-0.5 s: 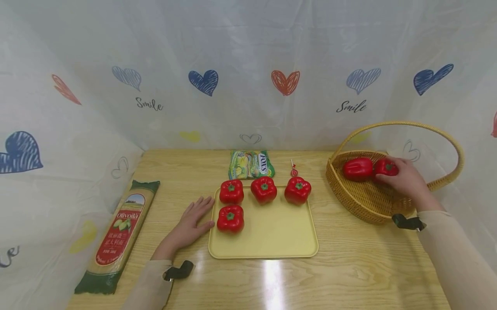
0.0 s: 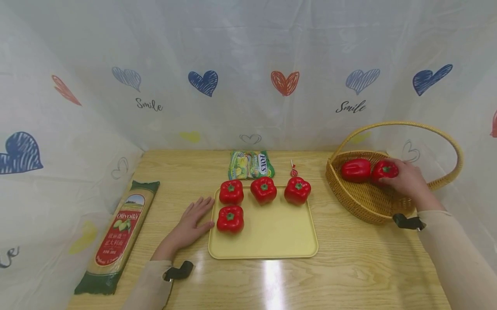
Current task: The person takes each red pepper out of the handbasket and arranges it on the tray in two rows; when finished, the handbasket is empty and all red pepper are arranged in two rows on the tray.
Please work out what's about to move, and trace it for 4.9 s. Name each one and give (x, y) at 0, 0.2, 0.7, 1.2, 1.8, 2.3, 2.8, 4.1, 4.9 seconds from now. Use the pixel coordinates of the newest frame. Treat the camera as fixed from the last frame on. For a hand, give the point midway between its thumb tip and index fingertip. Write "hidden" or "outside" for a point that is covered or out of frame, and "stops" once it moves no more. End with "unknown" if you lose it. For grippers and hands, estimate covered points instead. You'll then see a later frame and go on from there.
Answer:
red bell pepper: (385, 171) (385, 172) (384, 175) (381, 181) (379, 183) (379, 183) (378, 181) (367, 184) (347, 192)
right hand: (386, 171) (386, 171) (383, 171) (379, 175) (377, 178) (377, 177) (376, 175) (364, 179) (342, 190)

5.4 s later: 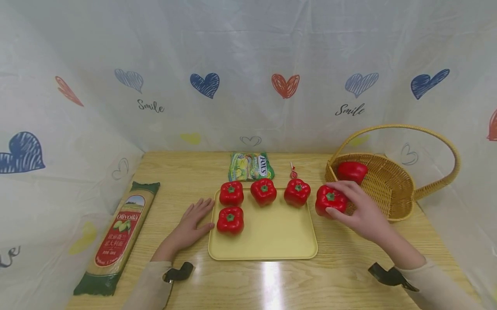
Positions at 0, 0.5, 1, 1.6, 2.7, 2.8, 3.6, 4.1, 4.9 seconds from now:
red bell pepper: (331, 201) (318, 206) (305, 209) (288, 212) (270, 216) stops
right hand: (326, 200) (313, 205) (298, 210) (281, 212) (264, 217) (263, 217) (261, 219) (262, 218) (272, 214)

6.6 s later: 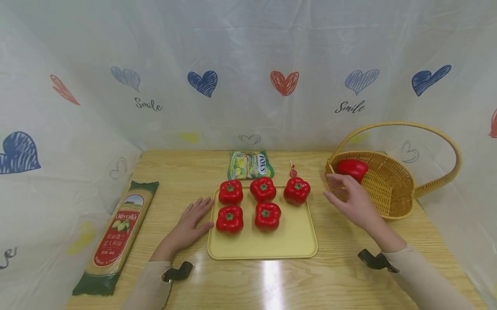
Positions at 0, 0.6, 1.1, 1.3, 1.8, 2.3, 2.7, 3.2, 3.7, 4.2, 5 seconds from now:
right hand: (326, 186) (341, 177) (357, 168) (360, 165) (359, 164) (354, 167) stops

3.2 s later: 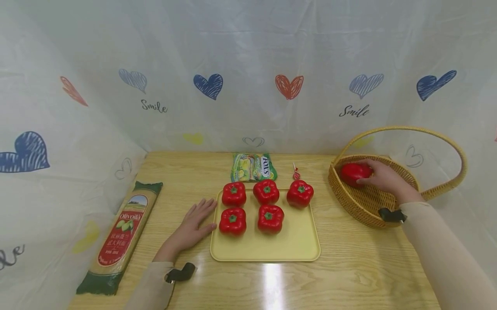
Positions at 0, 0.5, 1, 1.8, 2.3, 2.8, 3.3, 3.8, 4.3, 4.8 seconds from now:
red bell pepper: (356, 174) (356, 175) (359, 177) (361, 180) (362, 180) (363, 181) stops

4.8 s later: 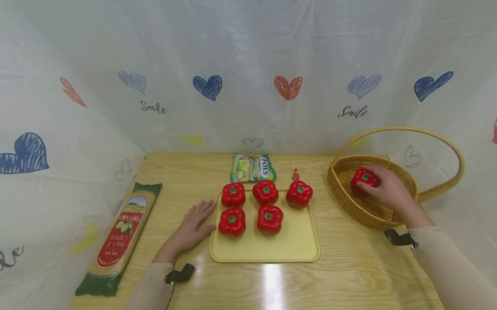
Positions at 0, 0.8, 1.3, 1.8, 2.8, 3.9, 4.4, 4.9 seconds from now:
red bell pepper: (364, 182) (364, 182) (364, 183) (363, 183) (347, 193) (324, 211) (314, 216) (306, 219)
right hand: (361, 177) (360, 178) (361, 178) (358, 180) (341, 191) (317, 211) (308, 216) (299, 220)

